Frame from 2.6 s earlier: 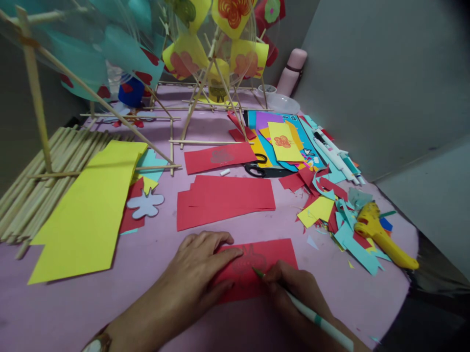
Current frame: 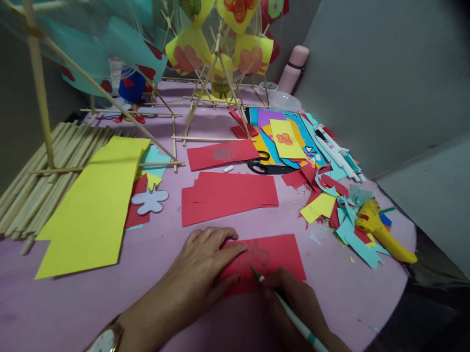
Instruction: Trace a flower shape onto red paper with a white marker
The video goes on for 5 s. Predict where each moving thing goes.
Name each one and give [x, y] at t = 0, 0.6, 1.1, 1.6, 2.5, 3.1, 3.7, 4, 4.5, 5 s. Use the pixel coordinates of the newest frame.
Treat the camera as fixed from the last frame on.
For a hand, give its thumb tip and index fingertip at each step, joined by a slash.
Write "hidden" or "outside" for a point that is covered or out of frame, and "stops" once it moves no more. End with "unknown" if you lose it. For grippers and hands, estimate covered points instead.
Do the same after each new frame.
white marker with green tip: [290, 312] [291, 315] [293, 320] [293, 320] [301, 320] [303, 317] [298, 317] [295, 314] [299, 312] [307, 313]
right hand: [270, 287]/[264, 295] [269, 287]/[264, 300] [268, 294]/[262, 304] [268, 299]/[263, 307] [276, 297]/[273, 310] [275, 293]/[274, 301] [271, 287]/[266, 297] [271, 286]/[264, 292] [277, 283]/[270, 290] [282, 283]/[279, 293]

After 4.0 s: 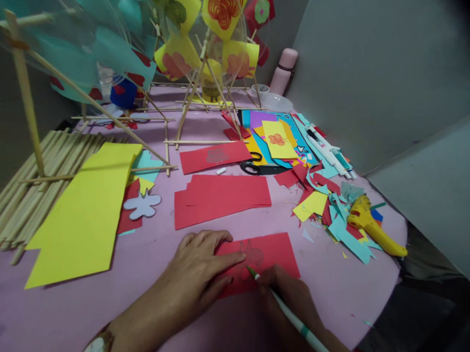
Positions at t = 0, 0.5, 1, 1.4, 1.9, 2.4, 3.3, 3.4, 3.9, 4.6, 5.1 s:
white marker with green tip: [289, 313] [292, 311] [299, 312] [301, 314] [303, 318] [301, 317] [306, 315] [305, 314] [295, 311] [289, 314] [287, 316]
right hand: [265, 286]/[258, 293] [270, 283]/[264, 290] [275, 283]/[273, 293] [276, 288]/[277, 298] [278, 292]/[279, 307] [277, 296]/[275, 308] [281, 288]/[279, 297] [280, 289]/[279, 297] [272, 288]/[267, 295] [267, 287]/[261, 295] [263, 290]/[257, 301]

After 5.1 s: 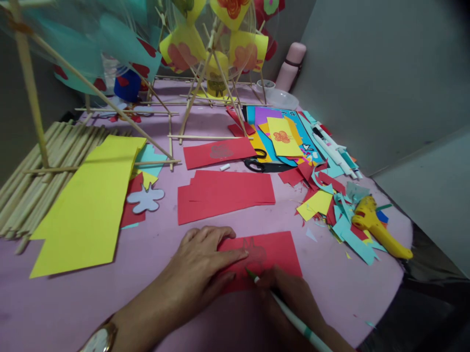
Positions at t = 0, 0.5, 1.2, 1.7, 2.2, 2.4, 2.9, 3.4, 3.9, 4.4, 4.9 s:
white marker with green tip: [289, 314] [291, 316] [301, 306] [295, 320] [294, 318] [295, 318] [301, 315] [294, 311] [300, 310] [302, 313] [305, 316]
right hand: [266, 287]/[259, 298] [267, 291]/[260, 301] [270, 281]/[270, 283] [264, 292]/[259, 302] [265, 288]/[258, 301] [265, 286]/[261, 299] [271, 283]/[269, 295] [268, 279]/[263, 290] [274, 278]/[270, 289] [276, 282]/[274, 293] [276, 286]/[274, 299]

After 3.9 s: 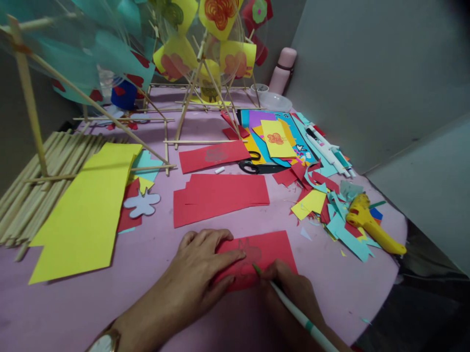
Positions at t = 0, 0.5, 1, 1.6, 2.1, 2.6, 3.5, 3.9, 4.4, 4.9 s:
right hand: [269, 278]/[265, 289] [271, 282]/[269, 293] [271, 286]/[269, 299] [267, 285]/[265, 296] [263, 280]/[259, 291] [262, 285]/[256, 294] [268, 287]/[265, 294] [265, 281]/[262, 293] [269, 283]/[266, 290] [270, 286]/[267, 297]

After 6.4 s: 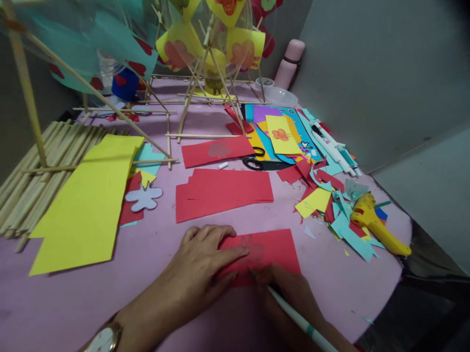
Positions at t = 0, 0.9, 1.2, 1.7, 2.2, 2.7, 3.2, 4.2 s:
white marker with green tip: [293, 313] [296, 311] [299, 312] [297, 312] [295, 314] [296, 311] [301, 313] [328, 302]
left hand: [234, 268]/[250, 256] [233, 270]/[250, 256] [233, 269]/[249, 255] [232, 268]/[249, 254] [234, 267]/[250, 255] [232, 267]/[250, 255] [233, 268]/[249, 254] [229, 264]/[241, 245]
right hand: [267, 284]/[260, 292] [270, 280]/[264, 287] [272, 286]/[267, 294] [271, 283]/[267, 293] [268, 284]/[261, 294] [271, 282]/[264, 289] [272, 283]/[267, 295] [291, 263]/[292, 263]

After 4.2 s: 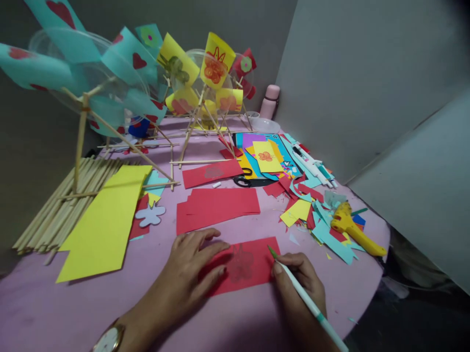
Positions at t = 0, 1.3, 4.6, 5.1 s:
white marker with green tip: [306, 297] [314, 284] hidden [197, 223]
left hand: [221, 267]/[231, 250] [214, 292]/[213, 262] unknown
right hand: [275, 266]/[276, 266] [287, 257]/[282, 259] [315, 174]/[305, 174] [218, 185]/[209, 186]

